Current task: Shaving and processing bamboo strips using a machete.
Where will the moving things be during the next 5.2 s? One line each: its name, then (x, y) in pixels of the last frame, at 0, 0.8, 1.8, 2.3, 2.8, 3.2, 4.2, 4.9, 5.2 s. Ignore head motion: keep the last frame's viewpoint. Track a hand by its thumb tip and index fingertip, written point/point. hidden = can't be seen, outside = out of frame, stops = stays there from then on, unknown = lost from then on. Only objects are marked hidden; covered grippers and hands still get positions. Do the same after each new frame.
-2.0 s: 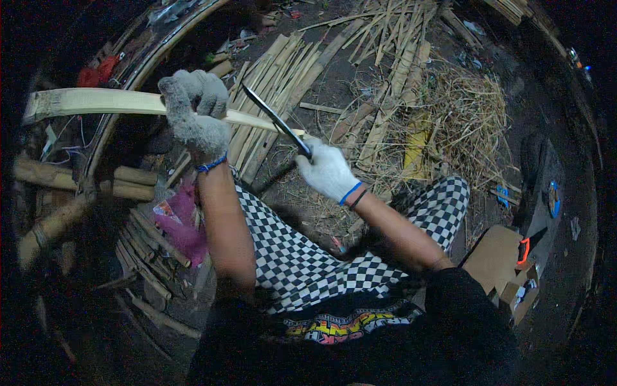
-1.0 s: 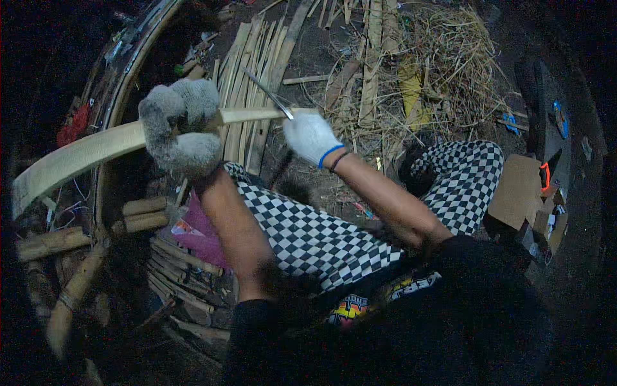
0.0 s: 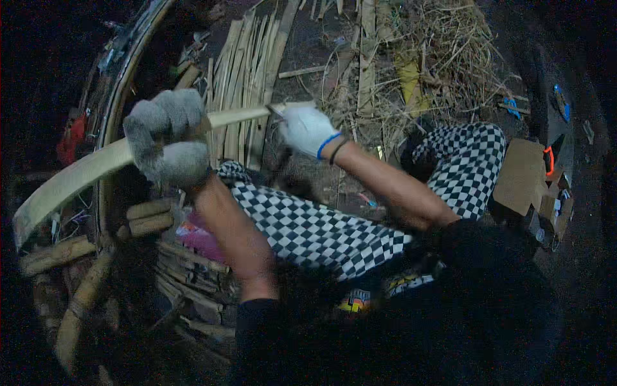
long pale bamboo strip: (159, 140) (191, 121) (185, 125) (178, 121) (182, 118) (179, 125) (191, 124) (178, 121) (184, 114)
steel machete: (274, 111) (252, 100) (327, 114) (331, 110) (268, 96) (252, 94) (286, 109) (252, 94) (275, 95)
left hand: (133, 129)/(157, 142) (105, 141)/(140, 151) (99, 163)/(125, 132) (97, 163)/(128, 135) (96, 157)/(129, 135) (93, 158)/(125, 141) (94, 152)/(119, 142) (93, 162)/(125, 143) (98, 153)/(132, 132)
right hand: (282, 125)/(287, 123) (293, 126)/(296, 120) (327, 125)/(336, 124) (329, 121)/(335, 122) (280, 125)/(282, 123) (279, 125)/(281, 121) (296, 119)/(298, 119) (278, 119)/(282, 117) (290, 124)/(294, 121)

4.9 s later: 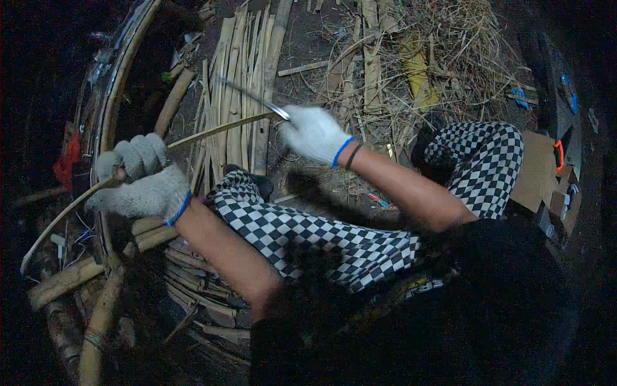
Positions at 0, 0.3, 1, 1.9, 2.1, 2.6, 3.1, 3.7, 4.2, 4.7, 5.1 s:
long pale bamboo strip: (175, 145) (181, 137) (177, 148) (181, 144) (166, 157) (173, 153) (184, 146) (183, 144) (190, 137) stops
steel machete: (257, 99) (283, 99) (239, 109) (328, 109) (240, 111) (233, 116) (299, 110) (339, 105) (324, 109) (334, 105) (344, 103)
left hand: (85, 206)/(118, 177) (88, 196)/(123, 165) (84, 204)/(114, 178) (93, 188)/(125, 162) (84, 211)/(110, 172) (82, 211)/(110, 176) (83, 214)/(110, 186) (82, 207)/(112, 177) (85, 210)/(119, 183) (85, 197)/(117, 171) (90, 184)/(122, 162)
right hand: (288, 126)/(292, 122) (301, 130)/(304, 126) (277, 133)/(281, 126) (338, 123)/(345, 124) (278, 136)/(284, 132) (278, 141)/(281, 134) (309, 131)/(311, 127) (338, 121)/(344, 125) (320, 126)/(324, 127) (338, 120)/(343, 118) (344, 126)/(351, 129)

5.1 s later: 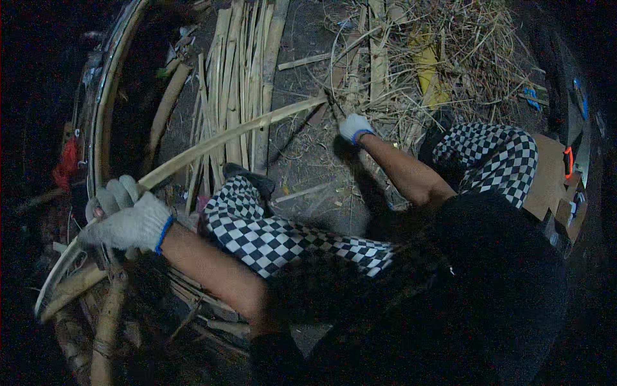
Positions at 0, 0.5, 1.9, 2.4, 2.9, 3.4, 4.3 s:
long pale bamboo strip: (166, 169) (165, 172) (156, 183) (156, 190) (166, 177) (173, 173) (160, 183)
steel machete: (335, 104) (261, 111) (256, 113) (216, 135) (284, 109) (304, 106) (327, 113)
left hand: (78, 236)/(103, 211) (78, 230)/(101, 214) (79, 247)/(104, 216) (76, 256)/(98, 219) (80, 248)/(102, 213) (79, 242)/(104, 212) (83, 253)/(99, 218)
right hand: (335, 130)/(343, 132) (274, 144)/(281, 145) (264, 145)/(271, 146) (260, 153)/(265, 150) (307, 131)/(312, 132) (316, 125)/(320, 127) (338, 130)/(344, 133)

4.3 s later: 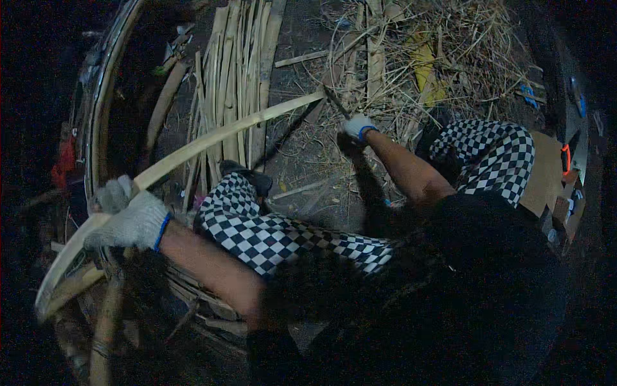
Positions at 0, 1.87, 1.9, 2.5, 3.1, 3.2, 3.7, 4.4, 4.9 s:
long pale bamboo strip: (164, 166) (187, 157) (200, 148) (168, 175) (186, 165) (161, 191) (183, 175) (156, 190) (185, 158)
steel machete: (336, 104) (282, 103) (296, 99) (210, 127) (293, 110) (274, 117) (245, 116) (239, 123) (301, 102)
left hand: (80, 237)/(98, 201) (84, 253)/(120, 211) (85, 251)/(120, 212) (80, 253)/(113, 214) (87, 274)/(111, 225) (90, 284)/(109, 234) (92, 287)/(116, 232) (86, 273)/(111, 235) (79, 260)/(100, 228)
right hand: (347, 122)/(353, 125) (278, 145)/(284, 138) (292, 136)/(299, 132) (269, 151)/(278, 145) (308, 141)/(318, 139) (304, 139)/(314, 137) (278, 154)/(288, 148) (286, 144)/(293, 144) (313, 130)/(321, 132)

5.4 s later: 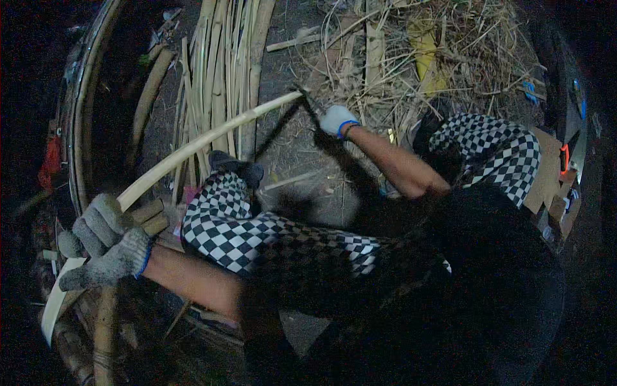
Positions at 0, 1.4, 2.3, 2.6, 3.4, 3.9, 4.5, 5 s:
long pale bamboo strip: (156, 173) (164, 176) (144, 186) (148, 182) (155, 179) (165, 169) (131, 195) (141, 185)
steel machete: (309, 100) (326, 102) (221, 119) (222, 112) (248, 102) (328, 89) (213, 76) (220, 100)
left hand: (66, 283)/(85, 242) (71, 304)/(92, 274) (61, 300)/(85, 263) (59, 280)/(85, 253) (58, 276)/(84, 261) (68, 278)/(88, 244) (63, 297)/(80, 267) (63, 301)/(84, 257)
right hand: (330, 120)/(339, 120) (330, 121)/(340, 126) (263, 140)/(267, 135) (260, 139)/(265, 135) (282, 120)/(286, 116) (331, 109)/(337, 112) (259, 122)/(262, 114) (259, 144)/(264, 138)

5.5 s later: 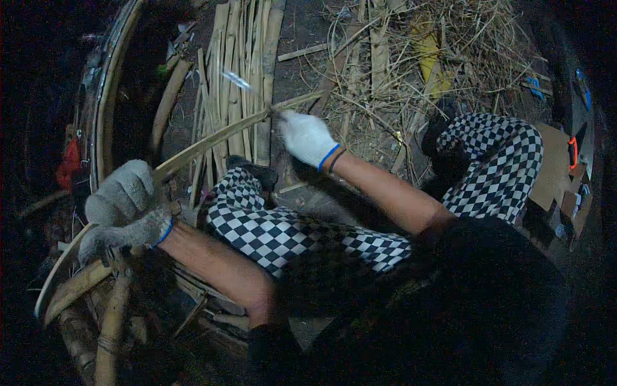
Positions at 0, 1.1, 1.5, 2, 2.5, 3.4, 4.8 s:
long pale bamboo strip: (168, 168) (188, 152) (177, 156) (180, 160) (172, 169) (171, 162) (180, 156)
steel machete: (254, 95) (330, 101) (292, 104) (247, 105) (278, 102) (227, 122) (342, 104)
left hand: (90, 244)/(116, 225) (87, 206)/(112, 214) (83, 205)/(104, 203) (89, 250)/(118, 220) (97, 236)/(119, 218) (80, 244)/(106, 206) (83, 239)/(105, 207)
right hand: (286, 125)/(288, 123) (334, 120)/(337, 122) (316, 127)/(322, 128) (282, 129)/(286, 126) (313, 122)/(316, 122) (273, 139)/(276, 134) (351, 118)/(355, 118)

